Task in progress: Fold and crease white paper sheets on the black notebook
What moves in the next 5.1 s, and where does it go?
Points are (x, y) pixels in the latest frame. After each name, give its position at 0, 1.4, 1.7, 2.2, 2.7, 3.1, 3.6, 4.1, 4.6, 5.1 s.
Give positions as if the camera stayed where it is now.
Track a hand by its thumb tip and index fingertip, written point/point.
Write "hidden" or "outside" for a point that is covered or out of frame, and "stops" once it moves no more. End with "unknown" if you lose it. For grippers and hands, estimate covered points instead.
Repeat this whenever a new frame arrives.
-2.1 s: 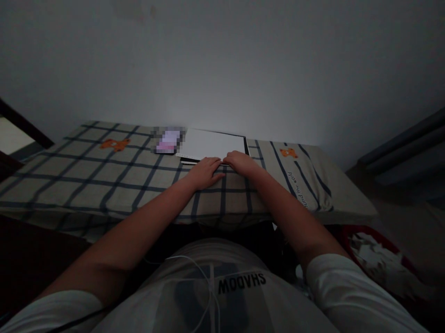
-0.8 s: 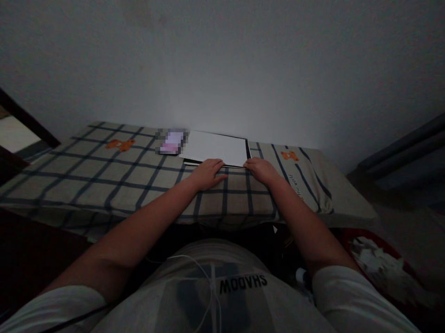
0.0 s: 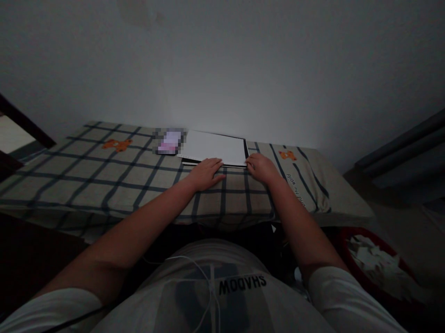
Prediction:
white paper sheet: (213, 148) (224, 150) stops
left hand: (225, 177)/(225, 164) (225, 175)/(226, 167) (225, 176)/(226, 166) (228, 178)/(225, 165) (227, 180)/(222, 166) (221, 179)/(216, 165) (219, 179)/(215, 165) (217, 177)/(211, 164) (216, 177)/(208, 164) (214, 176)/(204, 163)
right hand: (249, 164)/(246, 164) (232, 169)/(228, 167) stops

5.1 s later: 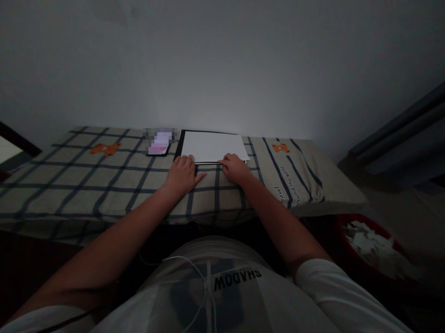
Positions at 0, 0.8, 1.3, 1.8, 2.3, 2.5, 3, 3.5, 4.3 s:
white paper sheet: (213, 147) (213, 147) (214, 147) (214, 148) (216, 148) (218, 147) (221, 142) (228, 146) (228, 147)
left hand: (206, 174)/(196, 162) (203, 173)/(193, 164) (202, 173)/(189, 166) (198, 169)/(186, 165) (193, 166)/(193, 166) (192, 164)/(195, 163) (207, 124)/(204, 125) (212, 135)/(212, 138) (211, 138)/(208, 145)
right hand: (223, 165)/(218, 162) (223, 166)/(218, 162) (223, 166)/(218, 163) (224, 166)/(220, 163) (220, 163)/(221, 162) (209, 165)/(208, 159) (216, 131)/(215, 134) (215, 137)/(213, 139) (214, 141)/(213, 143)

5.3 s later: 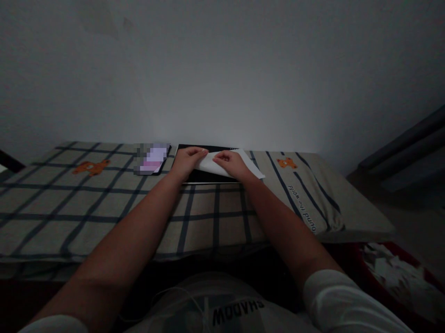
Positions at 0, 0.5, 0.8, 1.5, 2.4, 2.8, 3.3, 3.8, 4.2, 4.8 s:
left hand: (208, 152)/(207, 153) (210, 154)/(209, 157) (211, 155)/(209, 158) (215, 160)/(214, 161) (211, 156)/(209, 156) (209, 161)/(210, 160) (206, 157)/(211, 158) (206, 152)/(209, 154) stops

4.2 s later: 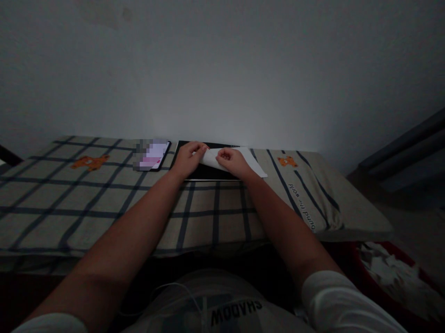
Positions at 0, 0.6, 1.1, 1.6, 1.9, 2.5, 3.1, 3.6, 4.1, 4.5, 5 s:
left hand: (206, 148)/(208, 151) (206, 147)/(207, 151) (208, 149)/(208, 152) (213, 154)/(212, 154) (213, 154)/(212, 154) (213, 156)/(212, 158) stops

